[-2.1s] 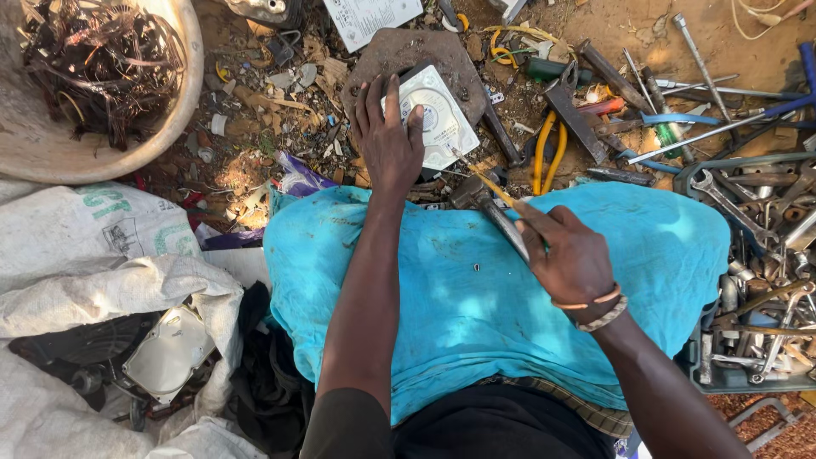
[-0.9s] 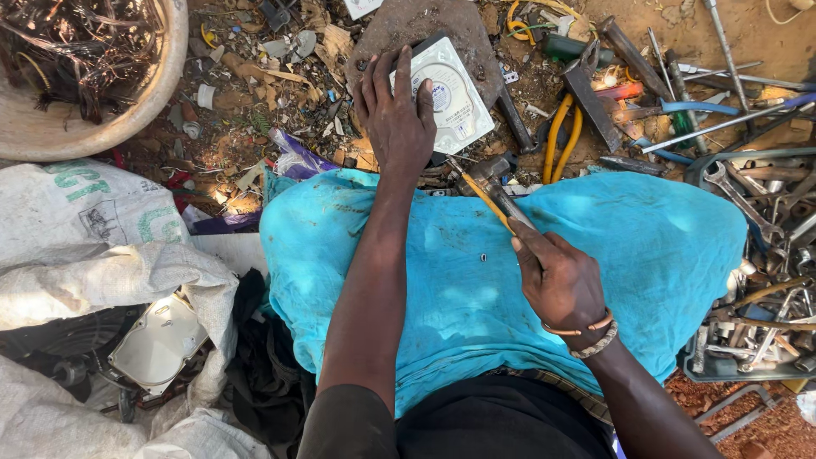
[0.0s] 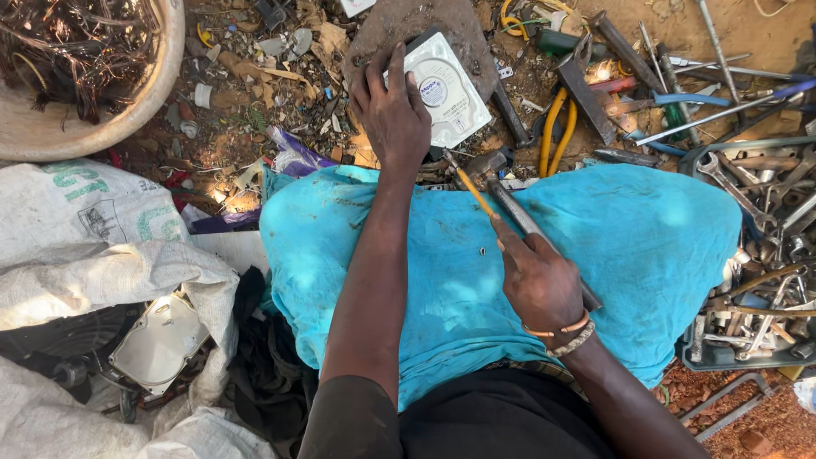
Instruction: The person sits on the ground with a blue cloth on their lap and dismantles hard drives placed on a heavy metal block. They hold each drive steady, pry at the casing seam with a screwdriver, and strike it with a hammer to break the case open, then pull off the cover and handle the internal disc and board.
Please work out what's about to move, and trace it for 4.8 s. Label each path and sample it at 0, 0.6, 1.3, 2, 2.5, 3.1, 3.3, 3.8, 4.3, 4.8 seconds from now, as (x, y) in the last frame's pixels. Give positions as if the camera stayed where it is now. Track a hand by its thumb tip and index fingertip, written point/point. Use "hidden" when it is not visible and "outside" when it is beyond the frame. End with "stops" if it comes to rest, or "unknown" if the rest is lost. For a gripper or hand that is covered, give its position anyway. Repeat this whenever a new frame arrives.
silver hard drive with green circuit board: (440, 91) (439, 91) (440, 93) (439, 96) (430, 105) (432, 92) (435, 94) (434, 96) (427, 96) (426, 92)
yellow screwdriver with green handle: (485, 205) (482, 189) (482, 195) (499, 211) (510, 218) (497, 159) (489, 208) (482, 202) (477, 199) (477, 195)
left hand: (410, 77)/(401, 46) (404, 76)/(390, 53) (404, 82)/(394, 56) (423, 99)/(418, 86) (370, 105)/(377, 111) (428, 150)/(431, 126) (443, 166)/(432, 94) (447, 174)/(429, 83) (441, 166)/(417, 85) (447, 168)/(415, 79)
right hand: (505, 251)/(497, 220) (500, 242)/(490, 207) (508, 248)/(495, 212) (516, 252)/(520, 222) (523, 253)/(533, 227) (507, 197)/(505, 186) (502, 242)/(511, 215) (500, 241)/(498, 211) stops

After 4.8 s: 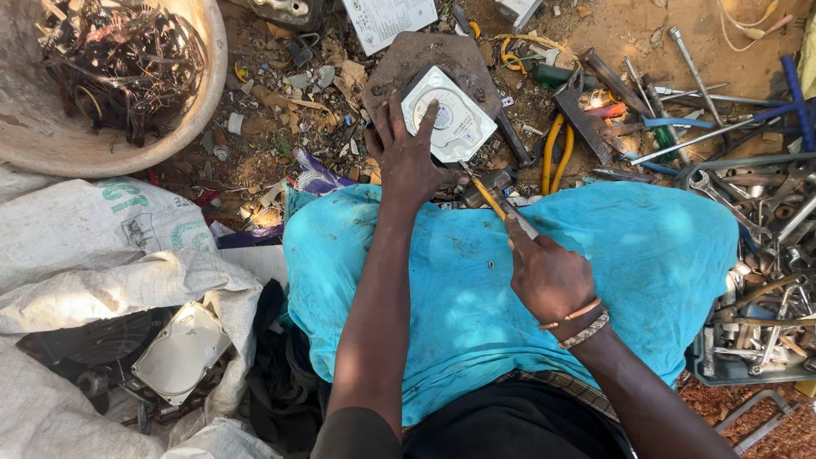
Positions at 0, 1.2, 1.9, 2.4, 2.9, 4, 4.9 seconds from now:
yellow screwdriver with green handle: (496, 207) (494, 205) (496, 204) (509, 187) (587, 157) (563, 174) (563, 174)
left hand: (466, 185)/(436, 103) (464, 179)/(432, 101) (466, 176)/(428, 97) (464, 167)/(422, 94) (480, 261)/(486, 256) unknown
right hand: (515, 250)/(512, 220) (511, 247)/(507, 215) (515, 247)/(508, 212) (532, 236)/(529, 203) (600, 194)/(597, 176) (738, 174)/(787, 120) outside

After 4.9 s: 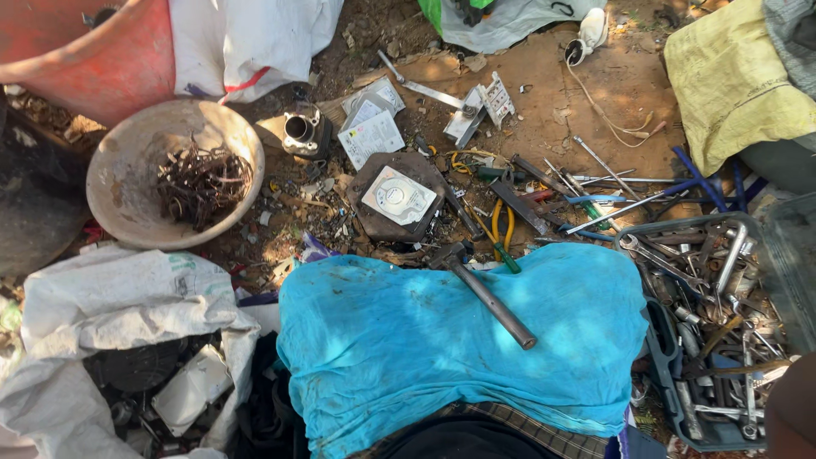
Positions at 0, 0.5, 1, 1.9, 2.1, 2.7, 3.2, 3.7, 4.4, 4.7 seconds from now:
yellow screwdriver with green handle: (497, 244) (497, 244) (497, 244) (498, 241) (496, 237) (484, 178) (440, 242) stops
right hand: (651, 236)/(687, 181) (627, 211)/(651, 171) (598, 207)/(617, 185) (514, 272)/(522, 259) (511, 268)/(520, 256) (495, 225)/(501, 208) (466, 279)/(467, 262) (469, 284)/(466, 264) (468, 291)/(465, 268) (482, 295)/(469, 264)

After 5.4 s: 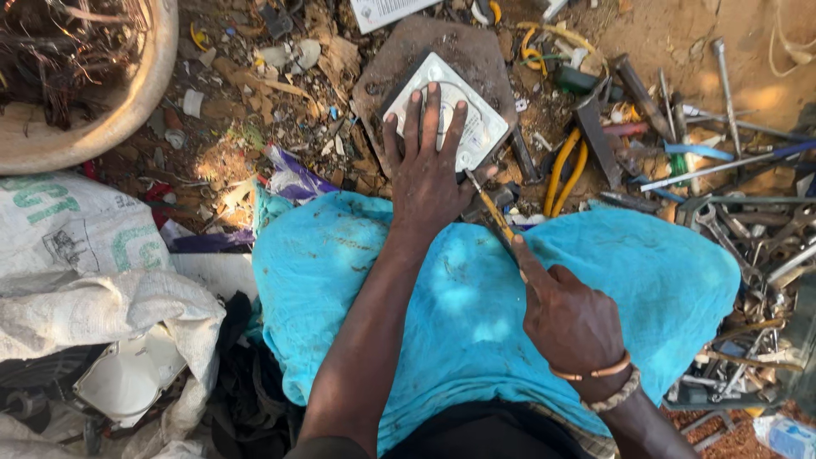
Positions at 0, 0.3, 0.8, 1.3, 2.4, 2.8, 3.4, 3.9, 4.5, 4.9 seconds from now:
yellow screwdriver with green handle: (501, 223) (499, 222) (503, 209) (494, 218) (490, 226) (483, 224) (487, 225) (483, 227) (515, 129) (492, 103)
left hand: (498, 170)/(460, 102) (497, 162)/(459, 96) (496, 161)/(459, 94) (496, 161)/(460, 94) (457, 124)/(430, 67) (451, 96)/(432, 51) (450, 94)/(429, 53) (454, 147)/(465, 141) (461, 149)/(466, 140) (450, 106)/(449, 99)
right hand: (532, 287)/(521, 242) (525, 285)/(513, 238) (530, 261)/(519, 220) (506, 264)/(502, 229) (494, 257)/(499, 227) (480, 250)/(490, 220) (491, 260)/(496, 230) (485, 256)/(488, 226) (483, 165)/(523, 139) (473, 148)/(501, 105)

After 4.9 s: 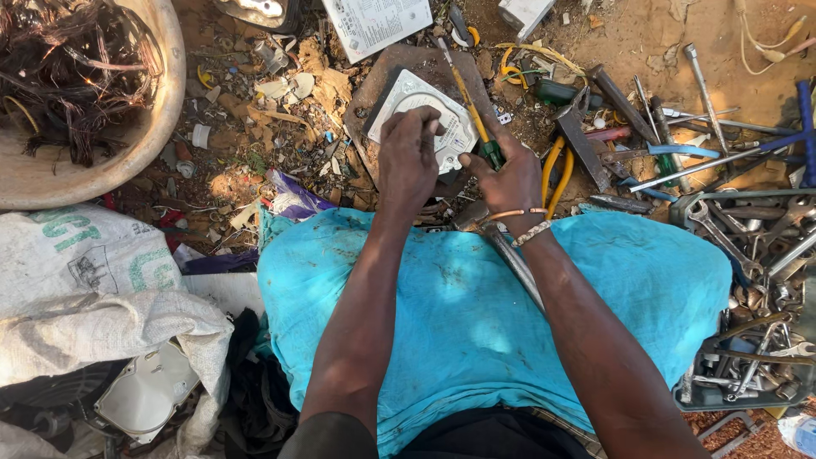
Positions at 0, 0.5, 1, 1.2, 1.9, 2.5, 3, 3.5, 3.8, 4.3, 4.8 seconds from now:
silver hard drive with green circuit board: (423, 125) (428, 123) (431, 123) (433, 124) (433, 124) (434, 124) (433, 126) (430, 120) (431, 115) (451, 134) (462, 144)
yellow screwdriver with green handle: (476, 117) (495, 178) (513, 200) (524, 182) (521, 124) (511, 125) (515, 157) (581, 152) (558, 173) (535, 185) (535, 185)
left hand: (436, 123)/(434, 117) (400, 100)/(382, 70) (416, 113)/(401, 72) (428, 123)/(399, 73) (431, 126)/(402, 75) (428, 127)/(401, 77) (423, 124)/(396, 77) (428, 143)/(371, 92) (414, 126)/(374, 86) (423, 130)/(387, 100) (457, 161)/(415, 114)
right hand: (460, 161)/(485, 119) (504, 206)/(511, 178) (538, 234)/(537, 207) (555, 206)/(542, 181) (585, 113)/(542, 104) (540, 107)/(540, 97) (536, 162)/(553, 156) (587, 187)/(598, 170) (573, 206)/(584, 184) (522, 317)/(530, 277) (529, 309)/(513, 281)

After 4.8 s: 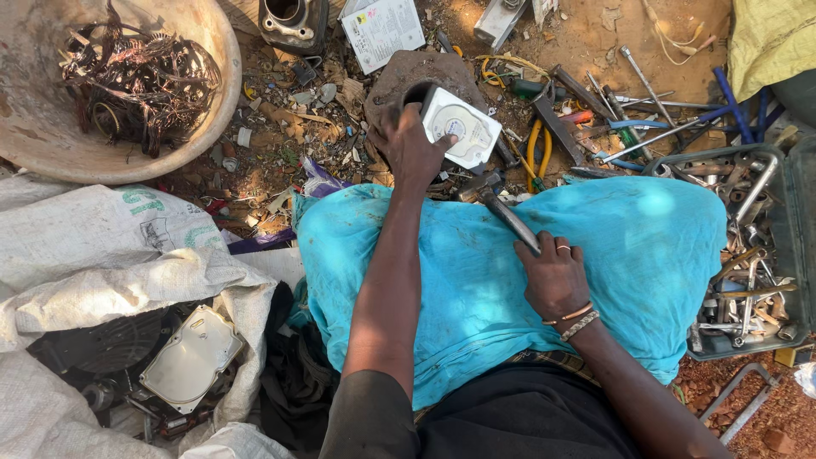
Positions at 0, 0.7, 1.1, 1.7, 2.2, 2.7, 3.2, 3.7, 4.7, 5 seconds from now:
silver hard drive with green circuit board: (459, 128) (507, 175) (530, 166) (561, 149) (565, 141) (514, 147) (474, 111) (440, 90) (432, 93) (434, 92)
flat dark metal chisel: (560, 130) (560, 130) (560, 130) (560, 130) (560, 130) (560, 130) (560, 130) (560, 130) (552, 104) (533, 60)
left hand: (457, 142)/(419, 108) (487, 170)/(479, 146) (525, 155)/(501, 116) (542, 142)/(526, 96) (521, 167)/(502, 103) (478, 164)/(442, 109) (449, 127)/(424, 79) (423, 108)/(411, 86) (421, 117)/(397, 76) (424, 118)/(400, 75)
right hand: (537, 264)/(519, 242) (517, 201)/(536, 158) (532, 195)/(537, 177) (559, 178)/(576, 149) (592, 161)/(602, 143) (548, 173)/(549, 141) (512, 123)/(504, 110) (462, 96)/(468, 74) (541, 128)/(545, 112) (520, 67)/(560, 29)

